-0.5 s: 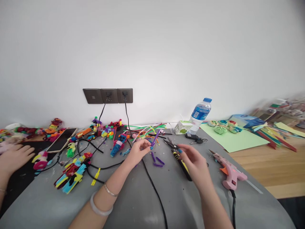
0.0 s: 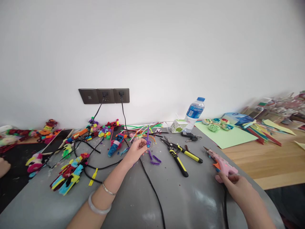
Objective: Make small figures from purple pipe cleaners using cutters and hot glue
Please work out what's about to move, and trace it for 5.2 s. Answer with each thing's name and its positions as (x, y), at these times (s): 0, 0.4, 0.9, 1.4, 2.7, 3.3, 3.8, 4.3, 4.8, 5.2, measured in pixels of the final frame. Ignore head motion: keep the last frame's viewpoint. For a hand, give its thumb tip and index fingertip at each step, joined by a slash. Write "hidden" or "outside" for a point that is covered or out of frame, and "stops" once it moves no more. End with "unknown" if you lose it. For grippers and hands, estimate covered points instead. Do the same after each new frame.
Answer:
pink hot glue gun with orange trigger: (225, 168) (226, 169) (207, 152) (176, 151) (171, 154) (176, 152) stops
left hand: (150, 146)/(146, 145) (150, 144)/(146, 144) (146, 142)/(144, 140) (148, 145)/(145, 144) (148, 145)/(145, 144) (148, 145)/(143, 143) (147, 145)/(142, 144) (142, 142)/(141, 140) (139, 142)/(139, 139) (140, 142)/(138, 140)

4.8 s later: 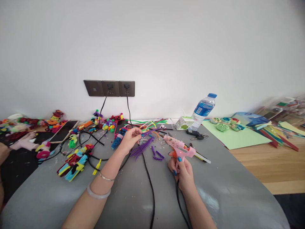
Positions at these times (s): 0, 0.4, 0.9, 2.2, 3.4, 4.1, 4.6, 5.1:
pink hot glue gun with orange trigger: (181, 149) (181, 149) (172, 149) (171, 148) (178, 149) (232, 169) (231, 168) (230, 166)
long purple pipe cleaner: (150, 132) (150, 130) (151, 133) (152, 134) (152, 130) (153, 132) (155, 133) (158, 135)
left hand: (143, 137)/(142, 134) (143, 137)/(142, 134) (145, 140)/(141, 136) (145, 140)/(142, 137) (144, 137)/(141, 135) (146, 138)/(143, 136) (148, 138)/(146, 136) (149, 138)/(149, 136)
right hand: (178, 156)/(169, 155) (178, 156)/(169, 155) (171, 156)/(165, 158) (169, 156)/(165, 160) (175, 156)/(169, 158) (231, 168)/(225, 165) unknown

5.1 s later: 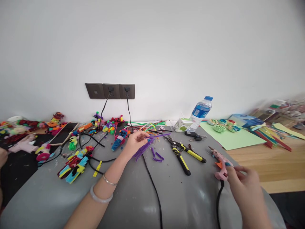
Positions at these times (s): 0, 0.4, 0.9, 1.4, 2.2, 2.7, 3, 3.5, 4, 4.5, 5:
long purple pipe cleaner: (157, 136) (157, 140) (158, 143) (157, 144) (157, 144) (156, 145) (157, 146) (158, 146) (159, 147) (160, 151) (162, 155)
left hand: (149, 139)/(149, 138) (149, 142)/(149, 140) (150, 144)/(150, 142) (151, 142)/(149, 141) (152, 141)/(149, 139) (151, 140)/(148, 140) (151, 141)/(148, 141) (152, 143)/(149, 139) (154, 146)/(149, 140) (156, 150)/(152, 144) (158, 155)/(155, 148)

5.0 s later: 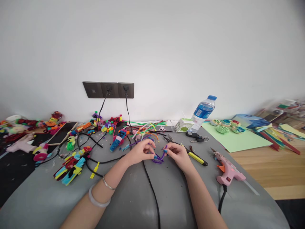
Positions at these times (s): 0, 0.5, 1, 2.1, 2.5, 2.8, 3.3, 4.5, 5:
long purple pipe cleaner: (162, 156) (163, 162) (163, 161) (162, 153) (163, 156) (161, 151) (159, 150) (161, 153) (161, 153)
left hand: (157, 157)/(154, 149) (159, 163)/(155, 154) (159, 162)/(155, 155) (158, 153)/(152, 148) (159, 157)/(154, 151) (156, 149)/(152, 145) (154, 145)/(154, 143) (157, 154)/(155, 154) (158, 154)/(155, 155)
right hand: (163, 149)/(163, 151) (161, 152)/(162, 155) (162, 152)/(162, 154) (169, 147)/(169, 151) (168, 148)/(168, 151) (169, 147)/(168, 148) (165, 149)/(165, 151) stops

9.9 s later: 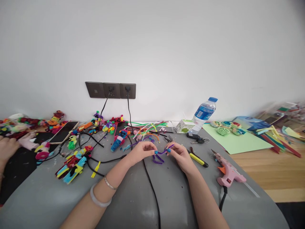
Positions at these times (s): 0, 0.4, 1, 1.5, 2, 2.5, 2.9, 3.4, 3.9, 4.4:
left hand: (159, 153)/(157, 152) (158, 150)/(157, 146) (157, 151)/(157, 153) (155, 148)/(156, 141) (151, 142)/(151, 140) (156, 147)/(155, 145) (158, 149)/(158, 147) (159, 153)/(157, 150) (159, 155)/(157, 154) (158, 156)/(160, 157)

